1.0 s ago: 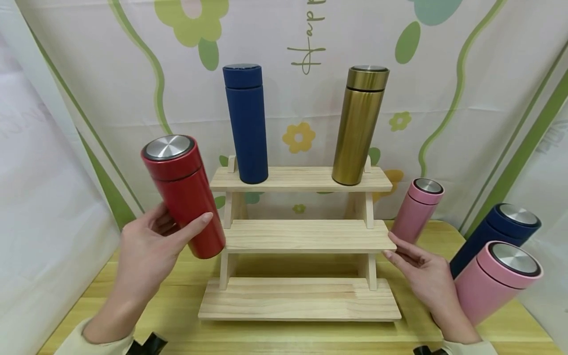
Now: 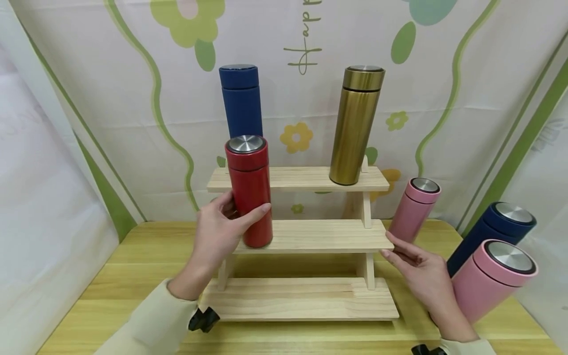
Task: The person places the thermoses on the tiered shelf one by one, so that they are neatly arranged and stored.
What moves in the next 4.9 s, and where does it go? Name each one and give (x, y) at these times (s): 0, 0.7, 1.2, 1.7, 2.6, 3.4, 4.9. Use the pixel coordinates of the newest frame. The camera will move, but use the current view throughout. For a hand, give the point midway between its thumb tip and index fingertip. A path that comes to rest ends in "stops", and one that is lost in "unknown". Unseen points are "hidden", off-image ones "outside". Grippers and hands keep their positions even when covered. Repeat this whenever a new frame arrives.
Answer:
left hand: (260, 199) (267, 197) (256, 193) (209, 218) (214, 240) stops
right hand: (388, 242) (387, 242) (387, 243) (388, 242) (388, 242) (411, 232) (471, 265)

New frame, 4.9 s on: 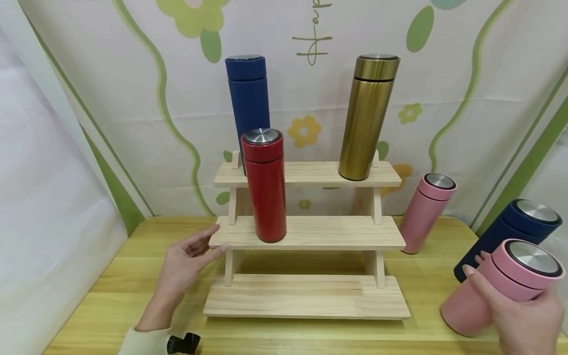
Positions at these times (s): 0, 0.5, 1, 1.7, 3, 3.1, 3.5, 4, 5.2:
pink thermos: (497, 289) (489, 283) (489, 284) (484, 267) (452, 214) (448, 207) (400, 188) (368, 185) (360, 184)
right hand: (488, 265) (466, 273) (468, 274) (462, 262) (426, 209) (420, 204) (378, 184) (353, 178) (346, 174)

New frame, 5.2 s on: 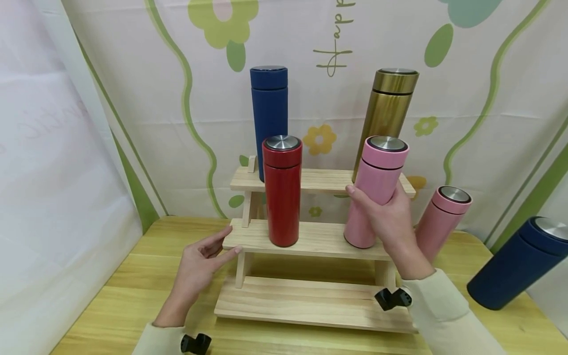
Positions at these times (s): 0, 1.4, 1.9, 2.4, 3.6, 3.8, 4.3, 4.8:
right hand: (361, 182) (393, 191) (430, 209) (451, 220) (435, 226) stops

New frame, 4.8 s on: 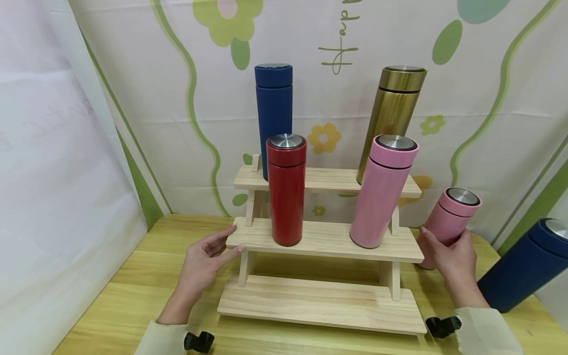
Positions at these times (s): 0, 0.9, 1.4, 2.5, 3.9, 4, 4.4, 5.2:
pink thermos: (446, 226) (452, 235) (453, 235) (454, 257) (378, 254) (371, 253) (345, 256) (303, 263)
right hand: (445, 228) (445, 238) (440, 239) (446, 258) (372, 257) (365, 258) (338, 262) (294, 270)

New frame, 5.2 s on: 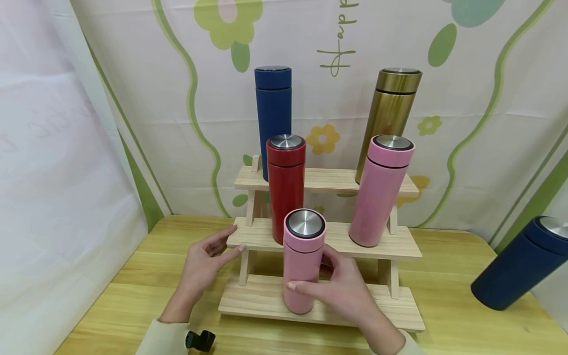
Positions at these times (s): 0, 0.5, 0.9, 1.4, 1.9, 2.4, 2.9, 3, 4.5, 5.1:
pink thermos: (303, 261) (288, 260) (280, 261) stops
right hand: (293, 268) (278, 268) (270, 269) (268, 268) (283, 269) (317, 271) (370, 267) (384, 264) (566, 247) (537, 258)

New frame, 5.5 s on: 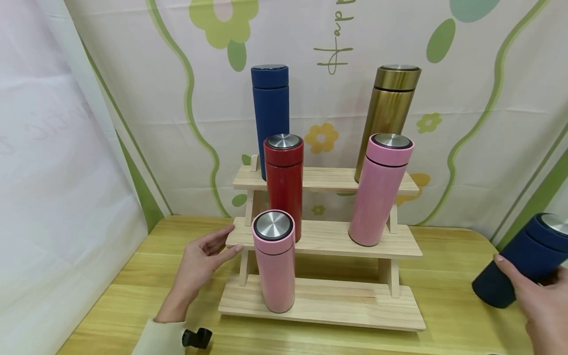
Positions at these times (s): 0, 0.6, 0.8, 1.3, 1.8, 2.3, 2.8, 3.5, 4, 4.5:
navy blue thermos: (523, 259) (524, 259) (524, 259) (523, 259) (522, 252) (518, 243) (507, 237) (491, 240) (466, 244) (443, 249)
right hand: (532, 261) (532, 262) (533, 263) (531, 261) (530, 254) (522, 242) (507, 237) (490, 237) (461, 246) (438, 250)

